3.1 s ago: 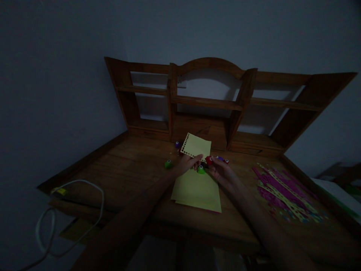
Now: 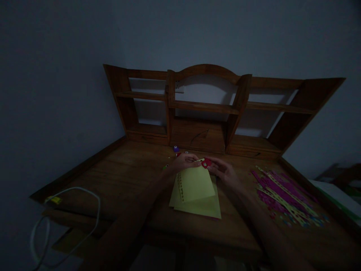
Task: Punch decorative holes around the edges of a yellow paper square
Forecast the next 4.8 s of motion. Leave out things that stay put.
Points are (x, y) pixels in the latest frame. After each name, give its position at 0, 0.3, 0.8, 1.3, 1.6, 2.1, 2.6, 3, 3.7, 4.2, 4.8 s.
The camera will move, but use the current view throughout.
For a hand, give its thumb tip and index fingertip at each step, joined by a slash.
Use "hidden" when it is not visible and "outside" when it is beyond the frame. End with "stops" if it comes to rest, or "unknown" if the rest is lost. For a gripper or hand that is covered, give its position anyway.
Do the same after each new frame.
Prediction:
yellow paper square with punched edges: (196, 183) (195, 184) (193, 190) (196, 143) (198, 146) (209, 146) (210, 145) (207, 146) (210, 150) (213, 152) (212, 152)
red craft punch: (206, 163) (206, 165) (211, 159) (221, 162) (220, 171) (223, 164) (223, 164) (223, 166) (220, 169) hidden hidden
left hand: (202, 164)/(200, 165) (200, 168)/(201, 168) (202, 174)/(201, 174) (188, 149)/(193, 145) (197, 165)/(207, 159) (196, 152)/(192, 143) (207, 168)/(208, 165) (205, 167)/(205, 166) (205, 169)/(206, 168) (205, 172)/(208, 172) (204, 173)/(208, 172)
right hand: (210, 167)/(207, 159) (208, 170)/(208, 162) (214, 162)/(215, 157) (217, 160)/(218, 160) (216, 160)/(215, 169) (214, 160)/(216, 166) (213, 161)/(215, 165) (211, 163)/(214, 167) (209, 167)/(210, 172) (209, 171)/(211, 174) (209, 171)/(214, 177)

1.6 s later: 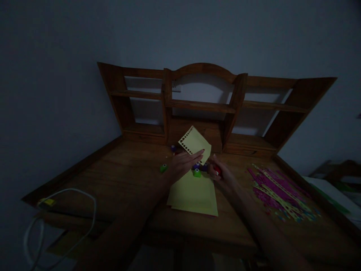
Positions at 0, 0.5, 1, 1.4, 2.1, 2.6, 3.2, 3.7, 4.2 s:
yellow paper square with punched edges: (195, 145) (206, 145) (207, 144) (204, 144) (207, 149) (210, 151) (209, 151) (206, 148) (208, 147)
red craft punch: (217, 169) (220, 163) (220, 162) (220, 164) (217, 168) hidden hidden (218, 166) hidden
left hand: (194, 164)/(204, 157) (193, 151)/(189, 142) (204, 167)/(205, 164) (202, 166)/(202, 165) (203, 168)/(204, 166) (202, 171)/(205, 171) (202, 172)/(205, 171) (201, 168)/(204, 164) (200, 158)/(199, 166)
right hand: (213, 158)/(212, 168) (211, 159)/(213, 164) (210, 160)/(212, 164) (208, 162)/(211, 166) (206, 165)/(207, 170) (206, 170)/(208, 173) (206, 170)/(211, 176) (206, 166)/(209, 168) (205, 165)/(206, 169)

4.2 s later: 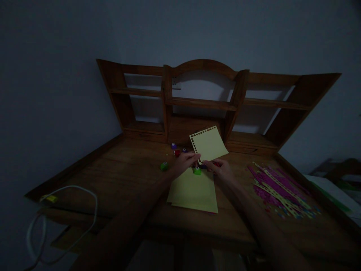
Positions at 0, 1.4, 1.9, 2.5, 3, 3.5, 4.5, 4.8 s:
yellow paper square with punched edges: (208, 145) (185, 136) (181, 135) (179, 138) (184, 139) (187, 141) (190, 143) (192, 142)
left hand: (200, 156)/(199, 164) (185, 145)/(187, 156) (185, 145)/(188, 150) (188, 150)/(190, 148) (193, 154)/(194, 153) (196, 157)/(197, 157) (198, 160)/(200, 157) (197, 157)/(199, 155)
right hand: (205, 162)/(206, 167) (202, 168)/(201, 169) (202, 166)/(201, 168) (203, 165)/(201, 167) (205, 164)/(204, 153) stops

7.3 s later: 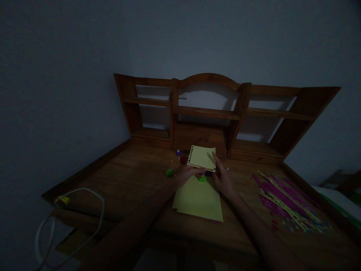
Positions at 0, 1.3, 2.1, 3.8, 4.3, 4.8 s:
yellow paper square with punched edges: (202, 158) (205, 163) (214, 154) (191, 149) (194, 151) (196, 155)
left hand: (205, 170)/(206, 168) (204, 166)/(202, 172) (192, 154)/(200, 162) (199, 161)/(195, 166) (202, 162)/(198, 165) (203, 163)/(199, 162)
right hand: (215, 173)/(215, 155) (218, 170)/(214, 161) (219, 163)/(216, 168) (213, 165)/(207, 166) (214, 165)/(211, 165) (212, 167)/(210, 166)

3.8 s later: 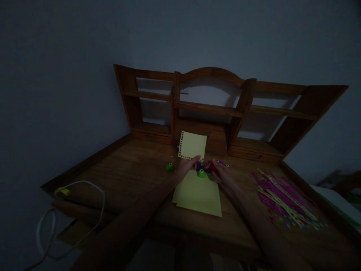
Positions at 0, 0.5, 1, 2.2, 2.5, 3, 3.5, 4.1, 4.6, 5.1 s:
yellow paper square with punched edges: (192, 145) (196, 147) (196, 151) (196, 150) (198, 149) (201, 152) (205, 153) stops
red craft punch: (212, 166) (211, 165) (209, 166) (209, 165) (209, 165) (208, 168) (206, 171) stops
left hand: (200, 157)/(196, 163) (203, 158)/(199, 161) (203, 159)/(200, 158) (203, 159)/(201, 159) (203, 159)/(201, 158) (205, 162)/(202, 163) (206, 164)/(204, 166) (207, 164)/(204, 167) (207, 164)/(206, 165) (206, 161)/(207, 165)
right hand: (213, 162)/(208, 163) (214, 162)/(211, 161) (212, 164)/(210, 162) (211, 164)/(209, 159) (211, 164)/(209, 159) (209, 169)/(206, 167) (208, 169)/(208, 171) (207, 168)/(208, 172) stops

